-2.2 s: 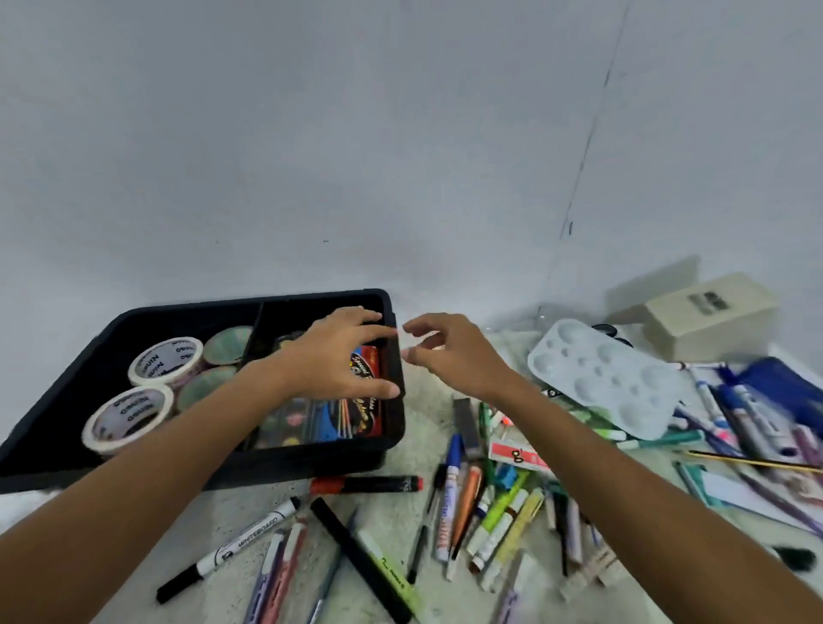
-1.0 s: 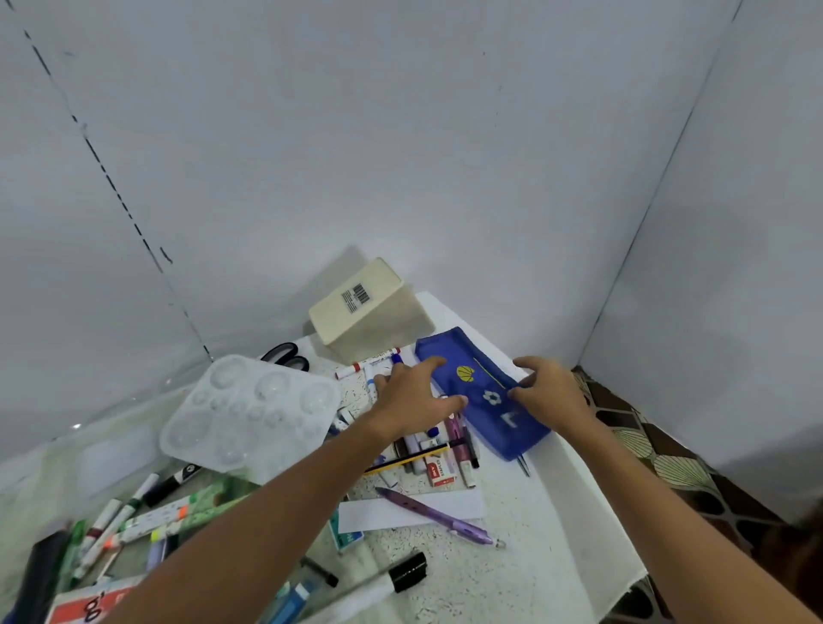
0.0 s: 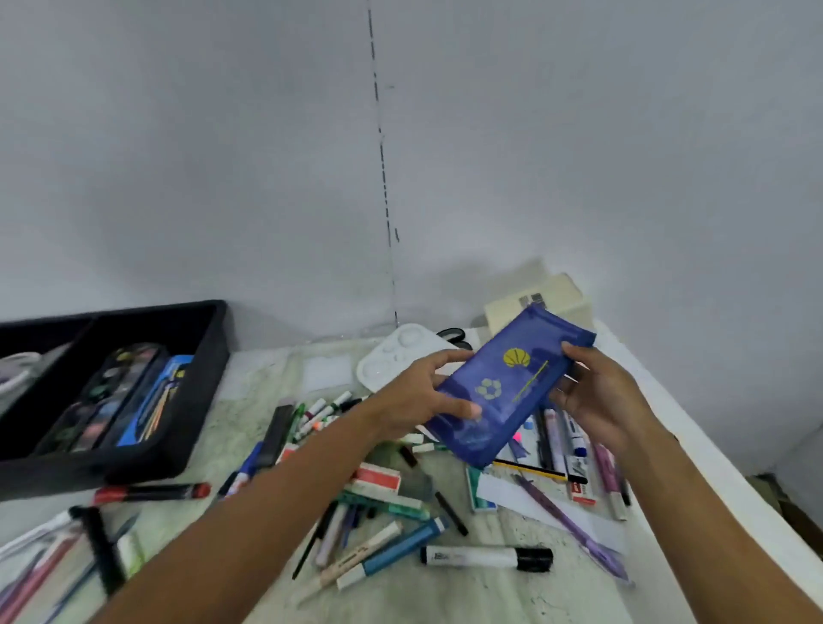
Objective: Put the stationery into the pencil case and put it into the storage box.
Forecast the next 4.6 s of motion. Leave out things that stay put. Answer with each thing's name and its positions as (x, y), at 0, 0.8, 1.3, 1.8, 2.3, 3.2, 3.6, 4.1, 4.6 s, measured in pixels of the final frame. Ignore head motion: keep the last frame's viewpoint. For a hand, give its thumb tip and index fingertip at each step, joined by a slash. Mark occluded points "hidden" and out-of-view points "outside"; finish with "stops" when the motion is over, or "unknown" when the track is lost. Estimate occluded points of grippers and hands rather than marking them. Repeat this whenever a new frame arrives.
blue pencil case: (511, 383) (316, 362) (312, 353) (300, 358) (304, 364) stops
dark green pencil: (294, 421) (294, 421) (294, 421) (294, 421) (323, 410) (353, 379) (394, 361) (404, 377) (423, 386)
small black eraser: (350, 462) (350, 462) (350, 462) (350, 462) (350, 462) (350, 462) (378, 450) (369, 403) (406, 395)
red and white ruler: (360, 472) (360, 472) (360, 472) (360, 472) (360, 472) (360, 472) (360, 472) (360, 472) (367, 443)
left hand: (476, 416)/(478, 362) (275, 383)/(254, 348) (288, 403)/(300, 372) (265, 406)/(278, 366) (272, 428)/(273, 418) (337, 436)/(334, 429) (385, 459)/(376, 436) (381, 413)/(360, 380) (382, 422)/(366, 397)
right hand: (559, 347)/(553, 340) (381, 354)/(380, 339) (368, 343)/(383, 333) (309, 413)/(280, 416) (341, 392)/(335, 396) (372, 381)/(370, 374) (379, 366)/(377, 378) (376, 372)/(377, 389) (389, 381)/(395, 383)

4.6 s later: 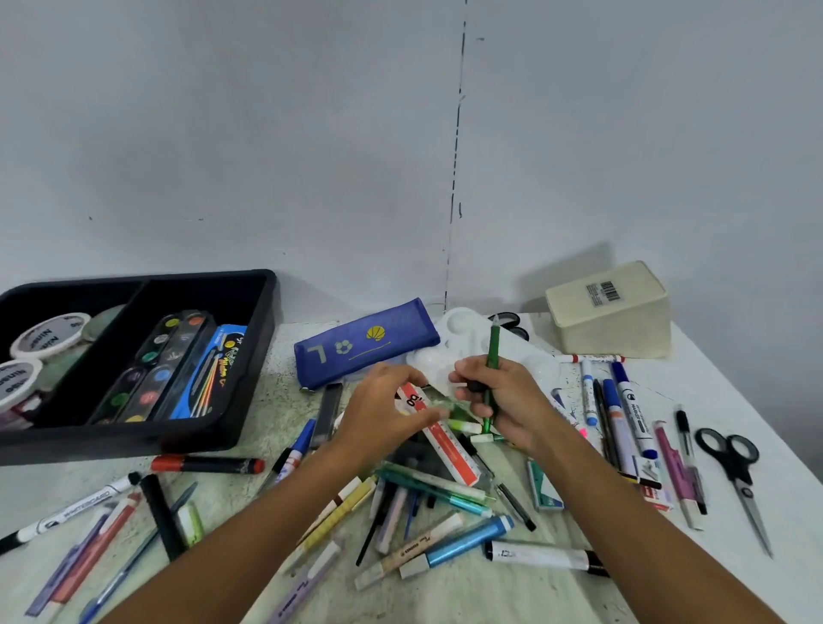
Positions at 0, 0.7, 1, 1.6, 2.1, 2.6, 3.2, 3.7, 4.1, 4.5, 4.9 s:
blue pencil case: (366, 342) (366, 342) (366, 342) (366, 342) (366, 342) (366, 342) (366, 342) (366, 342) (351, 348) (353, 349) (345, 338)
dark green pencil: (491, 376) (512, 368) (472, 362) (398, 390) (387, 385) (403, 383) (398, 385) (391, 372) (383, 355) (385, 344) (385, 302)
small black eraser: (475, 385) (494, 387) (462, 393) (393, 404) hidden hidden (388, 404) hidden hidden hidden hidden
small blue sharpener: (345, 464) (345, 464) (345, 464) (346, 454) (366, 400) (389, 383) (382, 377) hidden hidden hidden hidden
dark rectangular lead case: (327, 414) (327, 414) (327, 414) (327, 414) (328, 409) (329, 404) (330, 385) (374, 376) (376, 358) (381, 350) (375, 311)
red and white ruler: (438, 434) (393, 431) (383, 426) stops
left hand: (449, 411)/(429, 383) (382, 422)/(370, 382) (333, 470)/(330, 433) (345, 460)/(340, 453) (377, 408)/(351, 397) (339, 411)/(323, 395) (323, 409)/(307, 395) (374, 410)/(355, 386) (319, 393)/(312, 371) (317, 390)/(314, 378) (308, 347)/(315, 345)
right hand: (454, 368)/(460, 371) (473, 371)/(482, 362) (435, 372)/(442, 361) (368, 394)/(377, 393) (353, 386)/(360, 392) (364, 399)/(380, 389) (356, 388)/(366, 387) (340, 374)/(350, 376) (365, 372)/(360, 342) (373, 360)/(372, 321) (345, 322)/(354, 308)

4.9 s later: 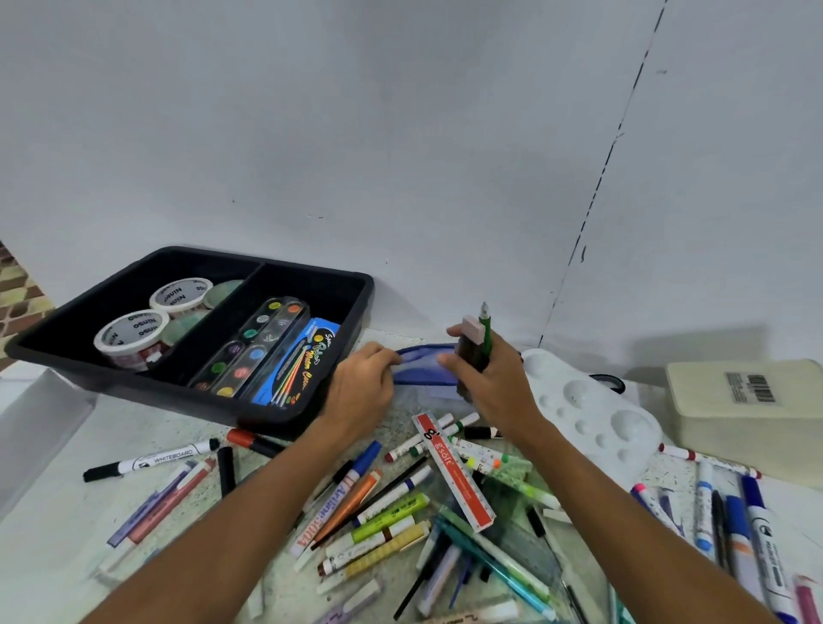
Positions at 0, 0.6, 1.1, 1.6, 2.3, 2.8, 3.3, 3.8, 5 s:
blue pencil case: (431, 365) (444, 367) (446, 372) (445, 393) stops
dark green pencil: (485, 344) (433, 371) (429, 372) hidden hidden hidden hidden hidden hidden
dark rectangular lead case: (469, 347) (431, 379) (431, 382) hidden hidden hidden hidden hidden hidden
red and white ruler: (454, 471) (454, 471) (454, 471) (450, 466) (498, 424) (613, 486) (584, 474) (547, 467) hidden
clear green protractor: hidden hidden hidden hidden (505, 507) (518, 477) (525, 421) (535, 424) (490, 428)
clear grey ruler: hidden hidden hidden hidden (490, 529) (490, 529) (490, 529) (490, 529) (447, 430)
left hand: (391, 364)/(398, 363) (407, 386)/(407, 348) (412, 383)/(407, 352) (397, 424)/(406, 406) (419, 437)/(423, 435) (529, 484)/(516, 461) (502, 419)/(498, 415) (483, 422)/(477, 426) (450, 404)/(441, 374)
right hand: (436, 351)/(447, 338) (438, 385)/(434, 361) (445, 365)/(433, 348) (432, 454)/(455, 438) (486, 409)/(495, 404) (583, 433)/(562, 437) (524, 429)/(529, 429) (509, 435)/(501, 434) (446, 455)/(457, 435)

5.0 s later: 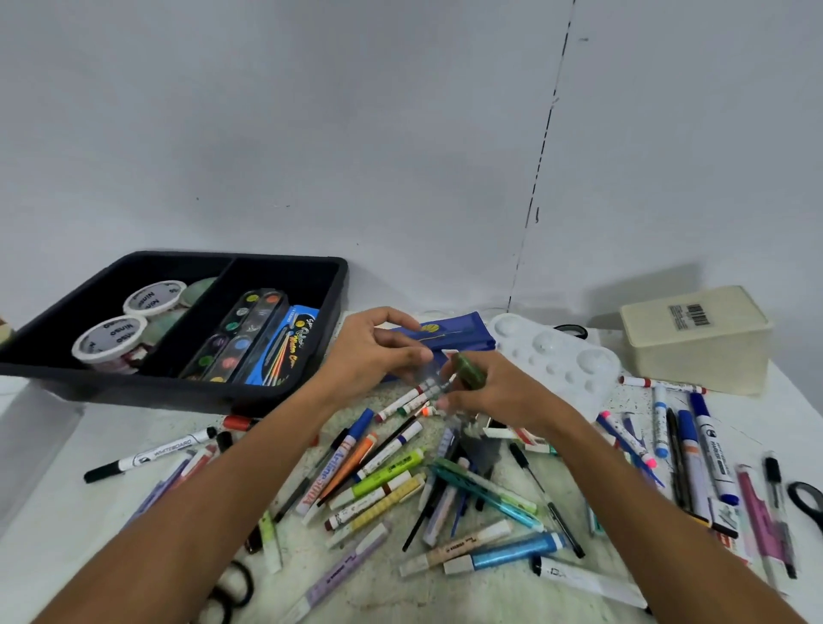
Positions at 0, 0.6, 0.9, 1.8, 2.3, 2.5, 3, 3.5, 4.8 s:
blue pencil case: (437, 336) (437, 336) (437, 336) (437, 336) (437, 336) (437, 336) (423, 343) (424, 334) (423, 327)
red and white ruler: hidden (461, 430) (480, 378) (519, 365) (511, 375) (509, 380) (512, 379) (463, 338) hidden
clear green protractor: (468, 372) (456, 380) (508, 345) (531, 346) (520, 357) (518, 361) (521, 361) (467, 335) hidden
clear grey ruler: (431, 380) (427, 383) (489, 350) (510, 364) (501, 377) (500, 383) (503, 383) (459, 348) (411, 338)
left hand: (431, 357)/(420, 333) (412, 346)/(407, 341) (418, 356)/(432, 367) (436, 380)/(439, 381) (420, 452)/(419, 413) (411, 449)/(411, 410) (392, 392)/(396, 384) (385, 359)/(385, 339) (395, 358)/(392, 311)
right hand: (433, 404)/(441, 386) (422, 397)/(415, 389) (473, 331)/(466, 317) (489, 348)/(488, 318) (480, 363)/(477, 330) (479, 369)/(476, 337) (481, 370)/(480, 334) (440, 346)/(435, 339) (423, 345)/(407, 324)

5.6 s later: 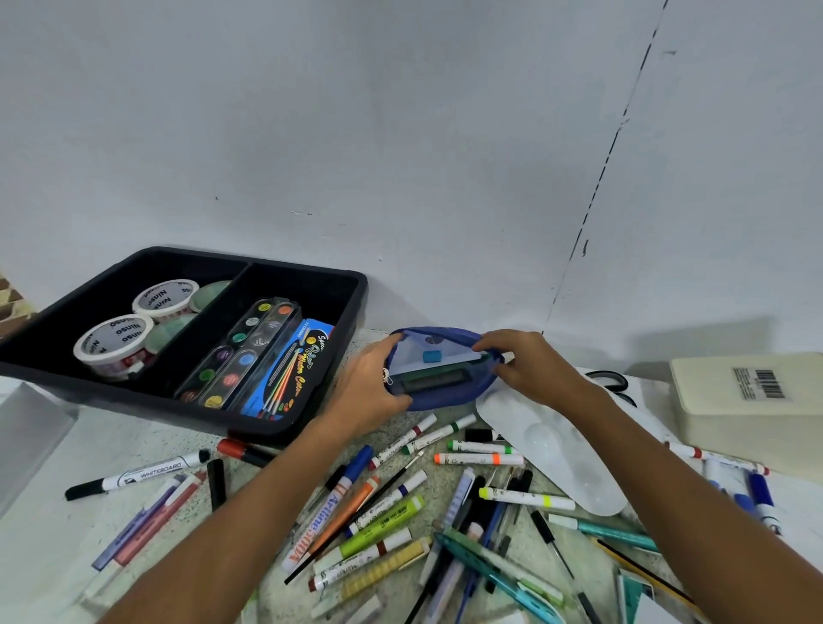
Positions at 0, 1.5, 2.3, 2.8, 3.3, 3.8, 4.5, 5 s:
blue pencil case: (444, 365) (434, 387) stops
pale green mechanical pencil: (507, 566) (491, 535) (516, 502) (470, 473) (413, 471) (435, 435) (350, 482) (462, 442)
teal mechanical pencil: (499, 579) (499, 579) (497, 549) (462, 484) (414, 484) (430, 441) (343, 487) (453, 442)
left hand: (411, 395)/(402, 333) (430, 502)/(438, 489) (468, 504)/(462, 503) (376, 475)/(380, 464) (323, 564)/(323, 523) (293, 545)/(296, 524) (197, 565)/(185, 497) (335, 529)/(331, 486)
right hand: (497, 367)/(475, 349) (495, 537)/(476, 515) (471, 543)/(487, 524) (442, 459)/(430, 466) (390, 466)/(383, 470) (415, 427)/(406, 425) (327, 477)/(310, 476) (440, 430)/(427, 410)

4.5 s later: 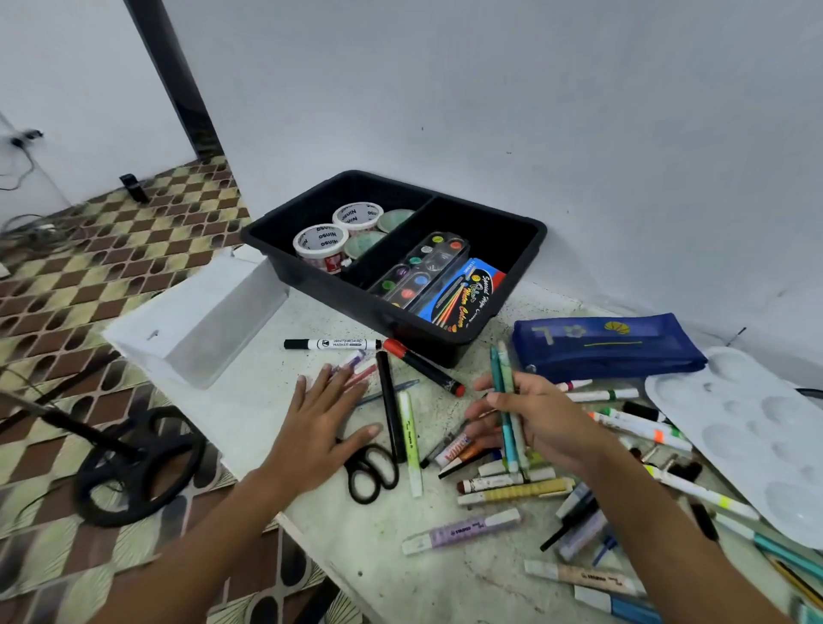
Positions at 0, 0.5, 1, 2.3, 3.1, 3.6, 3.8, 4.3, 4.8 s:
pale green mechanical pencil: (513, 405) (637, 407) outside outside outside outside outside outside outside
teal mechanical pencil: (503, 409) (622, 405) outside outside outside outside outside outside outside
left hand: (375, 426)/(365, 375) (488, 441)/(487, 406) (658, 511)/(684, 470) outside outside outside outside outside outside
right hand: (487, 396)/(472, 391) (610, 390)/(599, 367) (816, 489)/(810, 460) outside outside outside outside outside outside

